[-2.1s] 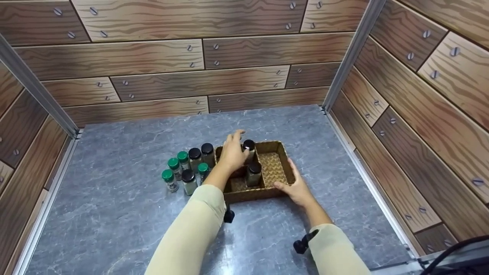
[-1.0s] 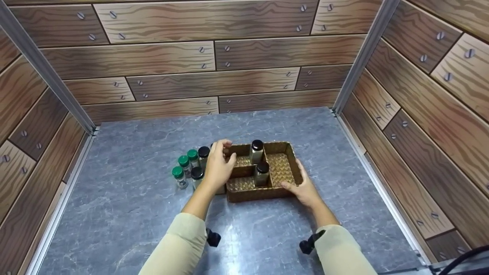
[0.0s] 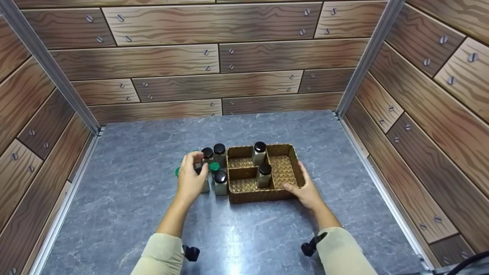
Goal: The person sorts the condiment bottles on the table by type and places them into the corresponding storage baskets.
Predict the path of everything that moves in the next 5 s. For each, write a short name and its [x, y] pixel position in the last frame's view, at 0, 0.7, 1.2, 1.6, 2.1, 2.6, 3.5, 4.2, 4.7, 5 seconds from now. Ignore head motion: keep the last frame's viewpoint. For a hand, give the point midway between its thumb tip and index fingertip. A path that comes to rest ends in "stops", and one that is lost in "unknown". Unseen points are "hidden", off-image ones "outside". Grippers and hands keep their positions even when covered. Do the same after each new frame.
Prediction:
left hand: [213, 162] [194, 169] [191, 171] [192, 172] [193, 173] [193, 174] [193, 175] [188, 173] [184, 167] [188, 166]

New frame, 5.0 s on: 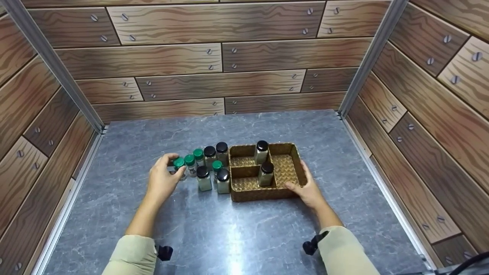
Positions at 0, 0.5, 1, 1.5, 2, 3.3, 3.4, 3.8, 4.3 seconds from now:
green-capped spice bottle: [181, 170] [185, 164] [197, 162] [210, 159] [224, 154] [263, 149] [266, 150] [277, 149] [279, 150]
left hand: [191, 164] [195, 160] [206, 156] [220, 155] [234, 150] [273, 145] [276, 146] [285, 146] [288, 146]

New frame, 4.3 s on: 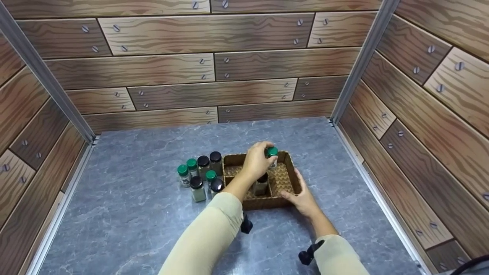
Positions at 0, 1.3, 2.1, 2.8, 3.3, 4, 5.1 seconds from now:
left hand: [282, 154] [283, 153] [283, 157] [285, 154] [281, 154] [263, 150] [204, 155]

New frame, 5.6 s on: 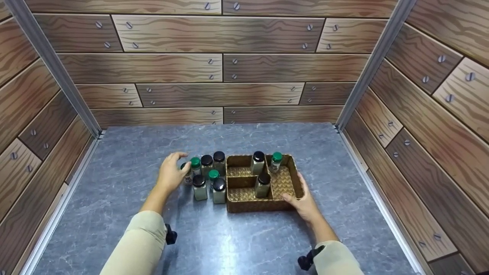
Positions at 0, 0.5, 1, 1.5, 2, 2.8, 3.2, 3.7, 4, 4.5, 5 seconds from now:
green-capped spice bottle: [187, 174] [187, 174] [186, 174] [187, 174] [186, 174] [185, 176] [184, 174] [183, 171] [184, 167] [191, 164] [202, 163]
left hand: [199, 162] [198, 169] [198, 169] [198, 170] [197, 170] [194, 171] [193, 168] [192, 166] [193, 161] [200, 158] [212, 157]

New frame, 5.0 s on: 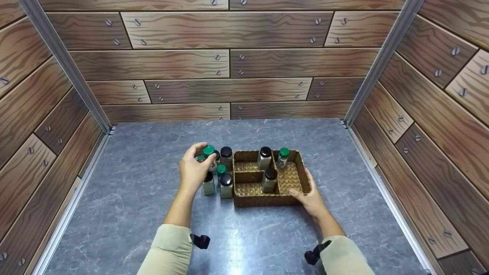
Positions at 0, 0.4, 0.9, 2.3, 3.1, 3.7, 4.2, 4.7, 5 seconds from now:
green-capped spice bottle: [210, 158] [220, 158] [232, 158] [265, 159] [282, 157] [284, 161] [282, 163] stops
left hand: [220, 152] [229, 153] [242, 153] [274, 154] [290, 154] [294, 159] [292, 161] stops

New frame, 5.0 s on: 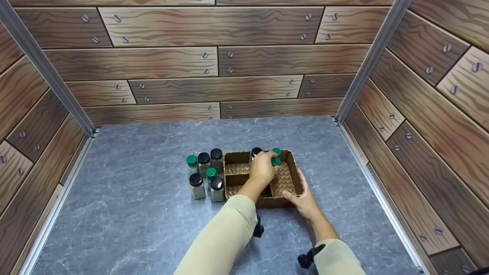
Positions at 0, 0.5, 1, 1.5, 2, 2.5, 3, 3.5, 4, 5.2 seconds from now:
left hand: [285, 164] [283, 164] [282, 164] [283, 163] [286, 156] [282, 152] [274, 160] [260, 175] [241, 191] [205, 196]

